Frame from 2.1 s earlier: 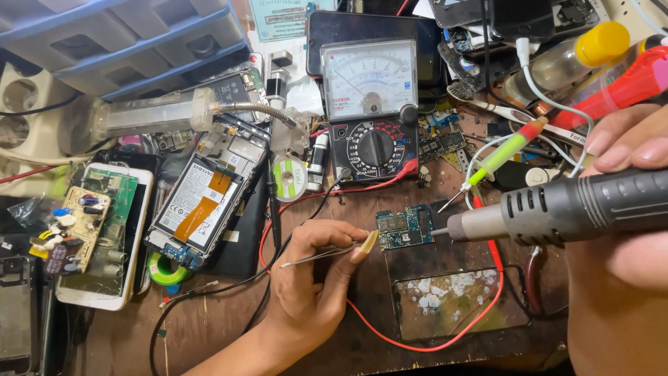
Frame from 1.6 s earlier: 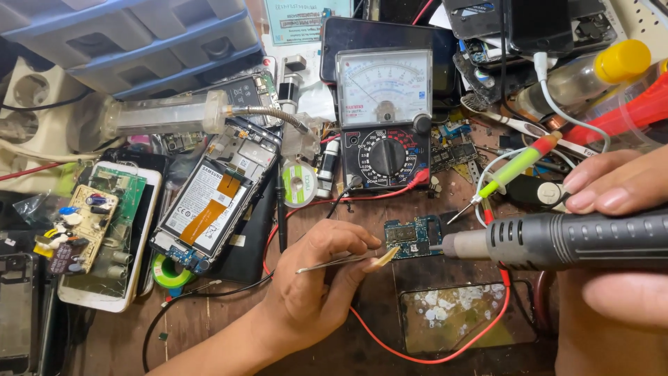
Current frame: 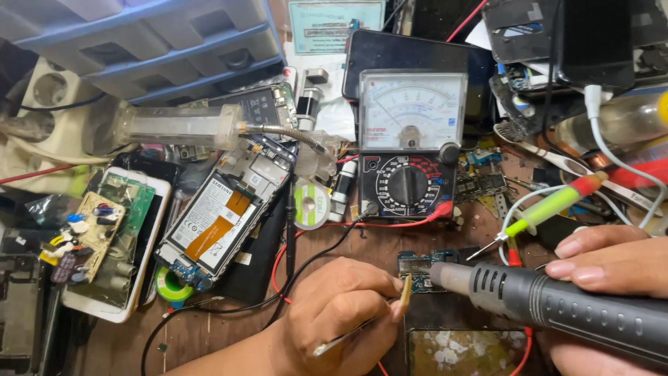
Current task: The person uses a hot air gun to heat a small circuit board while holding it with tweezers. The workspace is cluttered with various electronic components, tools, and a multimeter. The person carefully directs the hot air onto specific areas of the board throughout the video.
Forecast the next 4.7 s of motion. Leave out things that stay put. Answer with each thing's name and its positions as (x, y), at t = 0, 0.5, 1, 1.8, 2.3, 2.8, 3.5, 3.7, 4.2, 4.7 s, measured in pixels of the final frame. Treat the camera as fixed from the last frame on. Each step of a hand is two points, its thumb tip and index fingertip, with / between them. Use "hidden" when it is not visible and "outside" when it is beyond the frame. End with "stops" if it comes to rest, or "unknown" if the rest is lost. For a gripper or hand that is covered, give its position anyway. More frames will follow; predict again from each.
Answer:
black hot air gun: (558, 305) (557, 294) (556, 284) (571, 329) (573, 325) (576, 321) (626, 339) (655, 347) outside (667, 345)
metal tweezers: (355, 329) (355, 335) (352, 350) (357, 326) (364, 324) stops
left hand: (399, 306)/(383, 308) (401, 312)/(384, 312) (396, 323)/(379, 320) (396, 313)/(378, 310) (400, 313)/(385, 309) (397, 310)/(382, 309) (395, 316)/(381, 315) (402, 320)/(383, 317) stops

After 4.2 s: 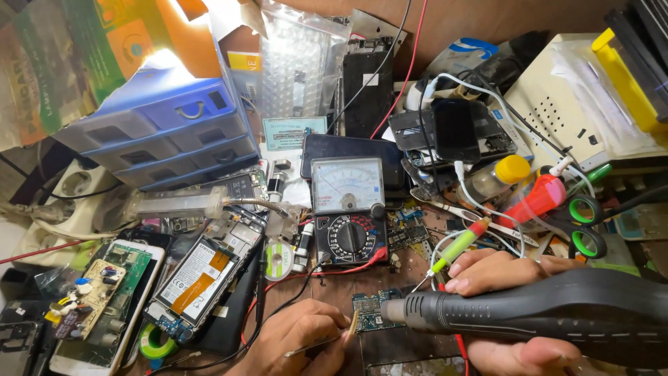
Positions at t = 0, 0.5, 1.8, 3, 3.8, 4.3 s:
black hot air gun: (527, 313) (515, 315) (477, 317) (469, 318) stops
right hand: (565, 359)/(519, 260) (571, 368)/(549, 260) (543, 366)/(483, 280) (535, 357)/(470, 297) (485, 349)/(478, 287) (457, 335)/(469, 276)

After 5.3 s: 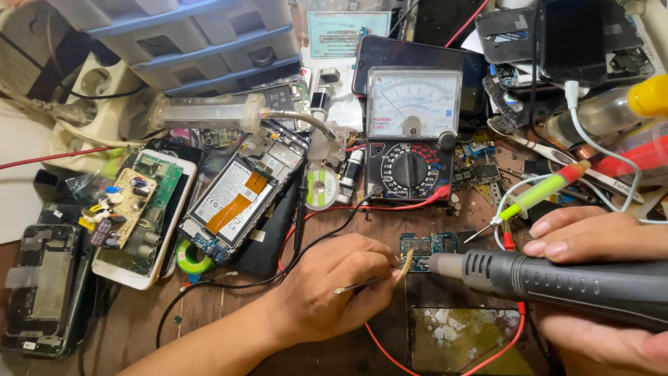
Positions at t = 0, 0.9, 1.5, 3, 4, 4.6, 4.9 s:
black hot air gun: (555, 282) (574, 285) (577, 287) (569, 285) stops
metal tweezers: (369, 282) (365, 280) (369, 277) (374, 283) (370, 275) (363, 266) (353, 258)
left hand: (397, 275)/(387, 271) (395, 276)/(383, 266) (395, 279)/(373, 271) (400, 280)/(386, 276) (397, 274)/(380, 269) (390, 265)/(372, 255) (381, 258)/(356, 248)
right hand: outside/(567, 257) outside/(573, 259) outside/(566, 259) outside/(577, 269) outside/(598, 246) outside/(587, 262) outside/(580, 266)

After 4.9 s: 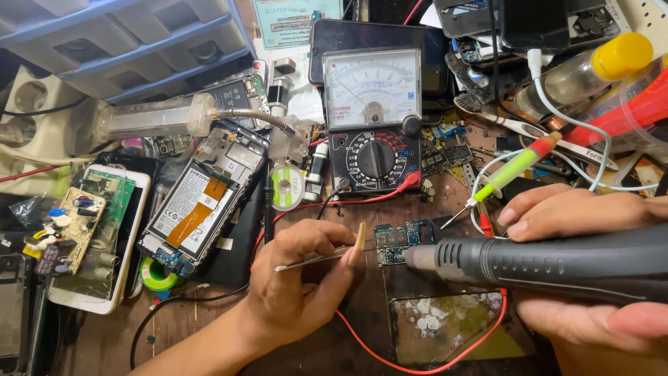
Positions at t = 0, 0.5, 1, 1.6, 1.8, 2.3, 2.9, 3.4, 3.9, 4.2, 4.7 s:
black hot air gun: (543, 266) (541, 268) (548, 260) (546, 262) (544, 267) (557, 264) (558, 266) (557, 268) (557, 266) (559, 264) (552, 265)
metal tweezers: (322, 259) (308, 258) (322, 259) (330, 270) (328, 268) (327, 268) (327, 268) (322, 268) (333, 272) stops
left hand: (351, 256)/(323, 249) (339, 252)/(314, 248) (353, 256)/(327, 250) (361, 263)/(340, 261) (359, 262)/(338, 260) (356, 262)/(336, 259) (357, 262)/(336, 259) (351, 264)/(328, 259) (364, 269)/(343, 266) stops
right hand: (647, 323)/(553, 245) (659, 342)/(547, 241) outside/(572, 247) (656, 333)/(572, 252) (631, 338)/(545, 238) outside/(566, 237) outside/(611, 201) outside/(632, 205) outside/(593, 213) outside/(605, 209) (652, 349)/(560, 234)

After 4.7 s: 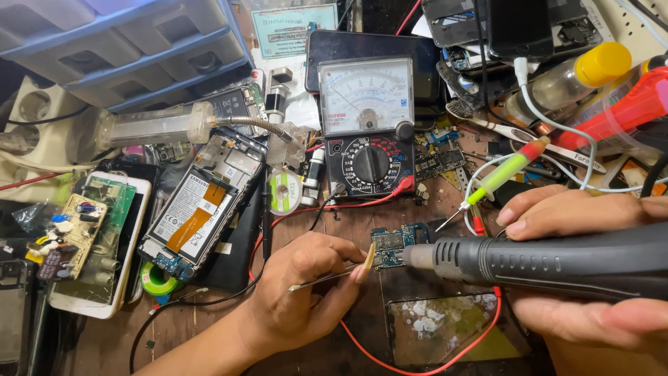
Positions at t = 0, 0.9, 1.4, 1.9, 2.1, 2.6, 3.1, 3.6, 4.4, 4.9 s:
black hot air gun: (540, 264) (534, 260) (531, 261) (527, 265) (527, 264) (526, 262) (527, 261) (525, 265) stops
left hand: (360, 273)/(339, 269) (366, 275)/(347, 273) stops
right hand: (633, 343)/(547, 234) (632, 330)/(539, 235) (610, 333)/(544, 223) (602, 336)/(540, 230) (612, 336)/(557, 217) (607, 337)/(606, 189) (610, 335)/(554, 214) (597, 341)/(546, 211) (615, 330)/(540, 231) (604, 340)/(519, 237)

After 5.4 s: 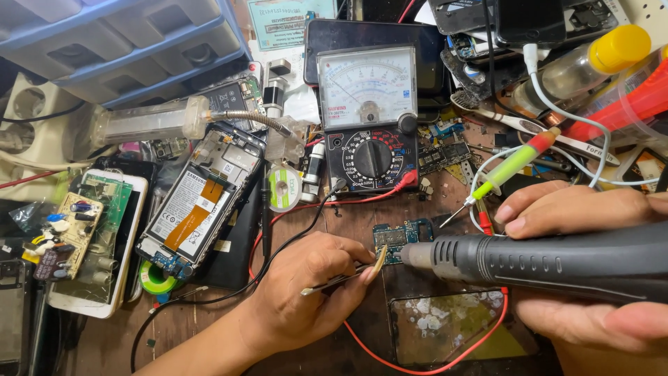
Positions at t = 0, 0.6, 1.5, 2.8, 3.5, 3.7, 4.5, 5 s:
right hand: (655, 329)/(578, 215) (651, 337)/(560, 229) (647, 343)/(605, 198) (627, 341)/(538, 236) (629, 344)/(541, 238) (631, 343)/(544, 237) (625, 341)/(543, 237) (625, 340)/(541, 235)

